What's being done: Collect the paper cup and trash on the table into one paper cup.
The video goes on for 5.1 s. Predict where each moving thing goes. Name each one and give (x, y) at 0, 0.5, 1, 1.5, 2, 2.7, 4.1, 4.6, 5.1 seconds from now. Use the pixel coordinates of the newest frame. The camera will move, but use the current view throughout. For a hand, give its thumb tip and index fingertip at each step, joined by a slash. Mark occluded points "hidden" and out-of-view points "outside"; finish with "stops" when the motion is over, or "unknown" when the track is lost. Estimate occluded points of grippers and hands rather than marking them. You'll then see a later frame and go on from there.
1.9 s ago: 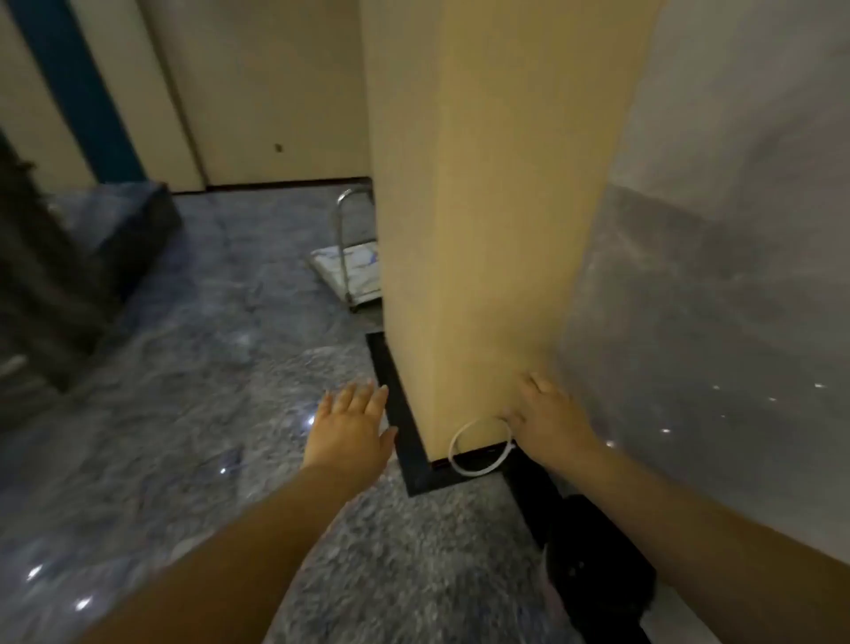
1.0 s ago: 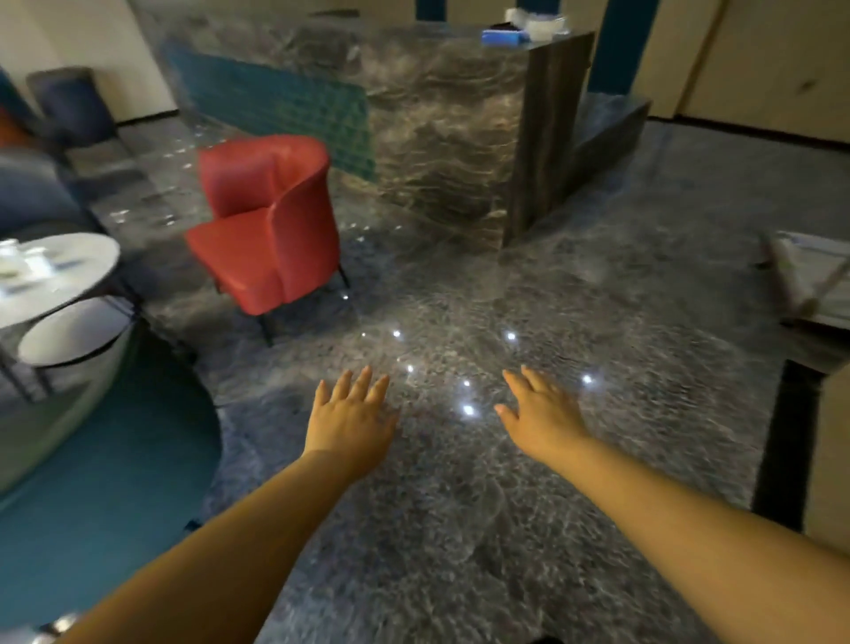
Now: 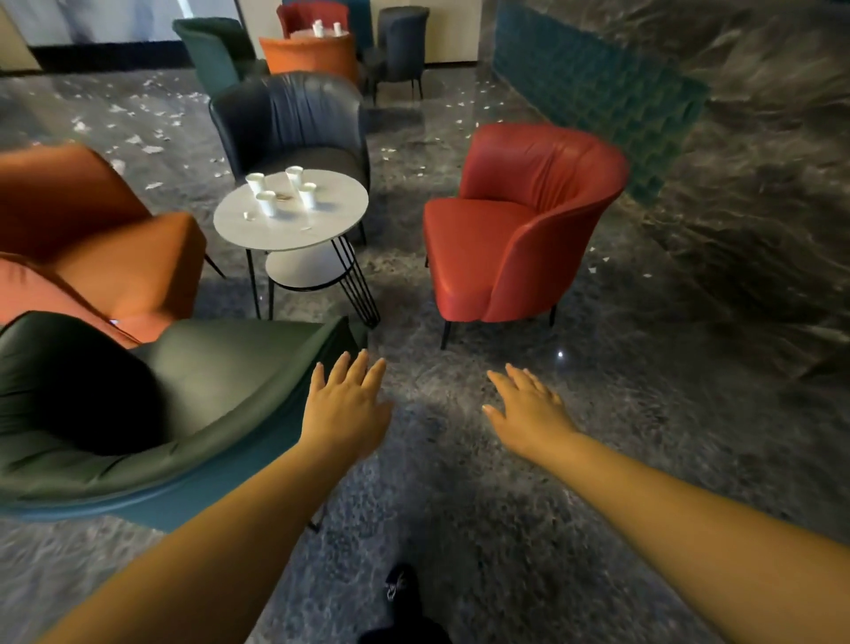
white paper cup: (267, 203) (267, 203) (267, 203) (267, 203) (267, 203) (267, 203) (300, 191) (307, 195) (307, 195)
left hand: (393, 392)/(380, 349) (378, 267)/(371, 241) (386, 204)/(375, 187) (346, 181)/(333, 170) (303, 166)/(289, 160) (279, 172)/(265, 167) (301, 192)/(297, 180) (265, 183)/(259, 173) (255, 180)/(256, 183)
right hand: (484, 402)/(493, 365) (449, 275)/(459, 255) (443, 205)/(445, 190) (404, 174)/(403, 165) (356, 155)/(354, 147) (307, 161)/(303, 159) (306, 197)/(314, 183) (302, 198)/(308, 185) (301, 198)/(305, 187)

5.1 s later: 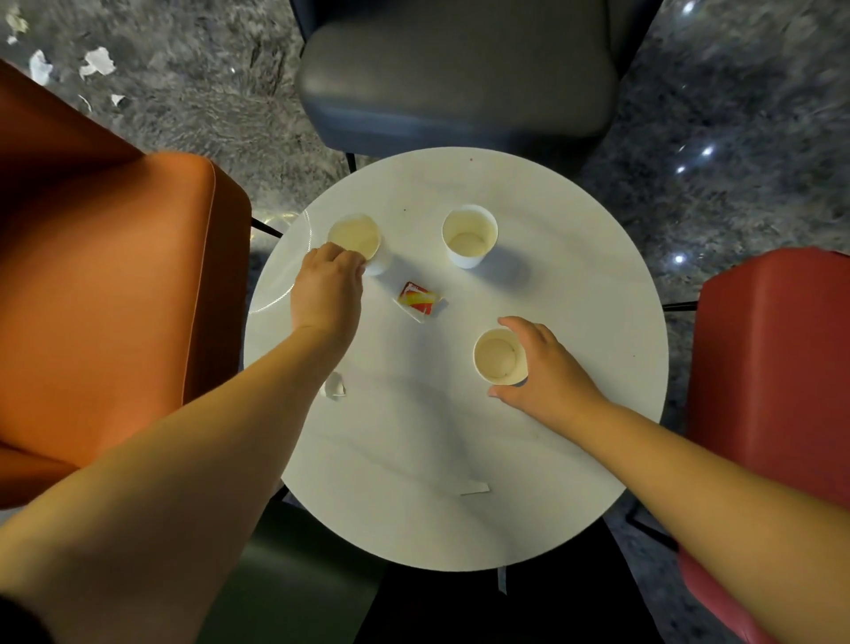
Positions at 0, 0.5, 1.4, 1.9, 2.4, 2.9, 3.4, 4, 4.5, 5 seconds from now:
white paper cup: (501, 357) (524, 350) (528, 351) hidden hidden hidden hidden hidden hidden hidden
white paper cup: (357, 242) (475, 239) (486, 255) (531, 358) (508, 365) (476, 372) (468, 363) (499, 341) (505, 336) (504, 328)
red and yellow wrapper: (418, 300) (418, 300) (418, 300) (418, 300) (418, 300) (418, 300) (418, 300) (421, 298) (427, 289) (507, 339)
crumpled white paper scrap: (333, 386) (333, 386) (333, 386) (333, 386) (333, 386) (329, 381) (460, 373) hidden hidden hidden
left hand: (353, 266)/(355, 260) (451, 269)/(463, 258) (454, 251)/(466, 243) (506, 333)/(503, 323) (353, 371)/(338, 353) (331, 381)/(322, 373) (454, 361)/(440, 338) (424, 303)/(390, 276) (412, 286)/(408, 281) (464, 307)/(468, 300)
right hand: (486, 390)/(501, 316) (512, 380)/(529, 312) (514, 386)/(538, 311) (517, 394)/(541, 315) (496, 402)/(511, 321) (466, 410)/(474, 334) (456, 398)/(466, 328) (484, 372)/(501, 306) (491, 367)/(510, 300) (490, 362)/(508, 292)

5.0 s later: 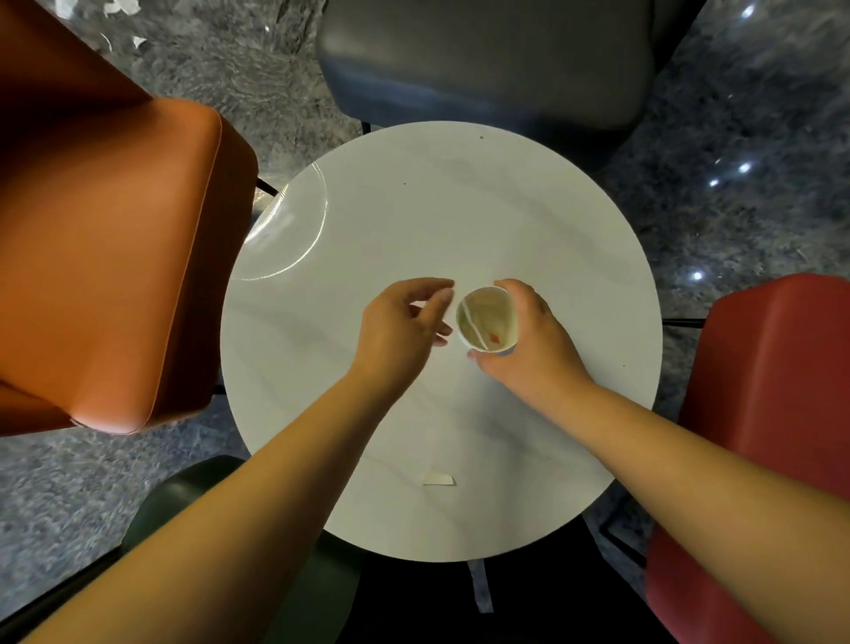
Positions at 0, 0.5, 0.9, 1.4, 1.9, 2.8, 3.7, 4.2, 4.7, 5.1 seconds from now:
white paper cup: (487, 320) (499, 350) (512, 377) (524, 386) (614, 374) outside outside outside outside outside
red and yellow wrapper: (489, 332) (492, 354) (506, 381) (520, 393) (602, 376) outside outside outside outside outside
small white paper strip: (438, 479) (438, 479) (441, 474) (482, 398) (622, 394) hidden hidden hidden hidden hidden
left hand: (444, 292)/(450, 285) (441, 483)/(426, 448) (439, 475)/(428, 466) (473, 403)/(472, 409) (510, 397)/(492, 363) (838, 356)/(810, 294) outside outside outside outside
right hand: (467, 353)/(496, 283) (485, 388)/(501, 312) (499, 417)/(509, 340) (513, 424)/(520, 350) (594, 417)/(619, 327) outside outside outside outside outside

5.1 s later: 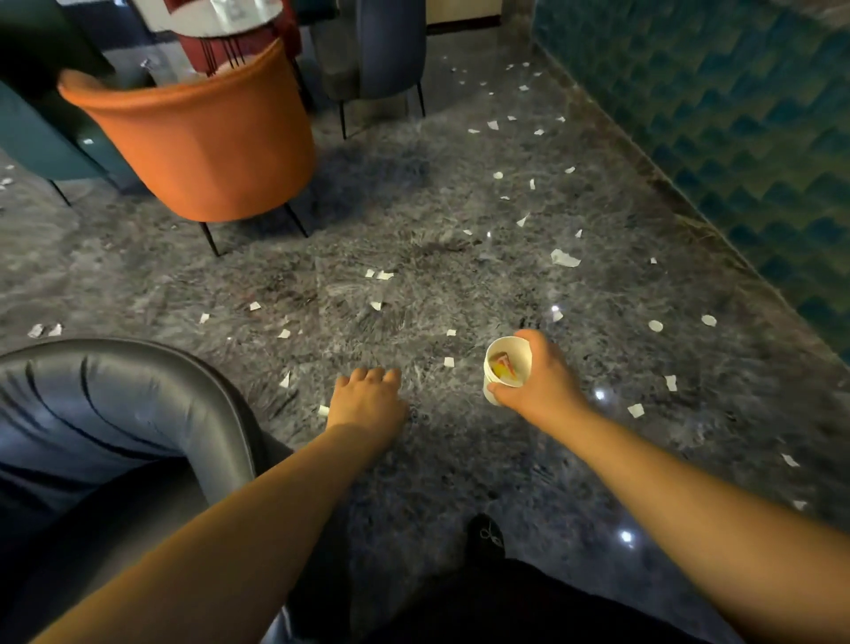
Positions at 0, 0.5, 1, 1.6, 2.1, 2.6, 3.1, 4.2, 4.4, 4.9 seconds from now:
white paper cup: (507, 364) (491, 226) (477, 124) (481, 38) (430, 6) outside outside outside outside outside
red and yellow wrapper: (502, 367) (486, 229) (474, 126) (479, 41) (428, 7) outside outside outside outside outside
left hand: (404, 395)/(396, 366) (407, 263)/(397, 248) (406, 158)/(401, 149) (424, 65)/(416, 61) (381, 27)/(375, 26) outside outside outside outside outside
right hand: (489, 387)/(513, 337) (478, 243)/(495, 206) (464, 135)/(482, 110) (475, 48)/(482, 28) (425, 16)/outside outside outside outside outside outside

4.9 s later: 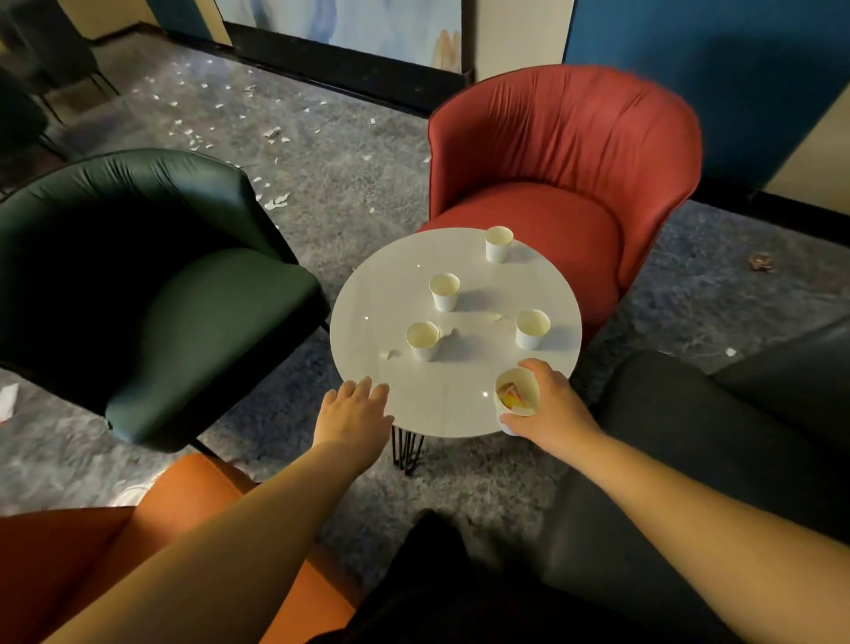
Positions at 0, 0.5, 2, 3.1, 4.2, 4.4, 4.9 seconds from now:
white paper cup: (518, 393) (498, 335) (492, 308) (461, 286) (535, 317) (533, 315) (527, 307)
red and yellow wrapper: (511, 397) (492, 335) (487, 308) (457, 286) (531, 315) (529, 313) (523, 306)
white paper cup: (422, 340) (422, 340) (445, 293) hidden hidden hidden hidden
left hand: (391, 411)/(383, 384) (401, 335)/(402, 313) (452, 303)/(438, 273) (428, 318)/(417, 291) (486, 317)/(487, 305) (493, 320)/(495, 308) (490, 306)/(491, 298)
right hand: (500, 417)/(519, 362) (477, 347)/(504, 314) (478, 321)/(492, 293) (452, 298)/(461, 272) (523, 331)/(538, 300) (521, 329)/(536, 299) (515, 321)/(528, 292)

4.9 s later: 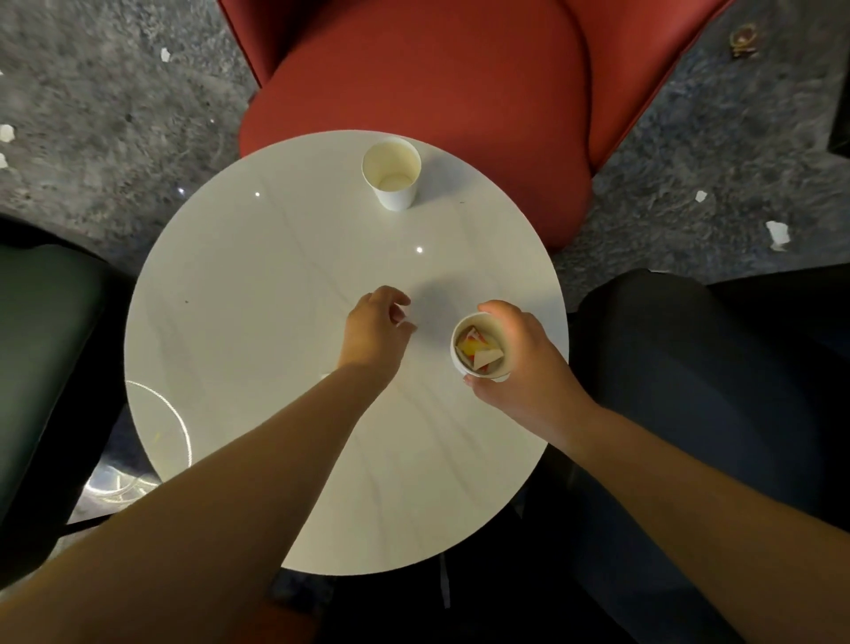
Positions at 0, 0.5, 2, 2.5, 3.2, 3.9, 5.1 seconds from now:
white paper cup: (479, 345) (425, 332) (353, 387) (355, 402) (450, 315) (469, 241) (324, 346)
red and yellow wrapper: (473, 344) (411, 333) (336, 392) (339, 407) (431, 313) (445, 235) (306, 348)
white paper cup: (393, 174) (393, 174) (393, 174) (393, 174) (393, 174) (387, 289) hidden
flat white paper scrap: (400, 312) (421, 342) hidden hidden hidden hidden hidden
folded white paper scrap: (336, 387) (336, 387) (363, 386) (367, 399) (453, 318) (467, 247) (333, 340)
small white paper scrap: hidden hidden (243, 451) (279, 404) (464, 322) (478, 250) (338, 349)
left hand: (408, 322)/(406, 304) (327, 319)/(334, 305) (256, 459)/(242, 435) (268, 400)/(269, 397) (372, 245)/(385, 216) (355, 330)/(385, 310) (207, 479)/(218, 450)
right hand: (462, 378)/(475, 310) (413, 367)/(419, 299) (339, 422)/(343, 350) (342, 435)/(347, 364) (421, 342)/(446, 272) (440, 278)/(474, 191) (311, 385)/(312, 316)

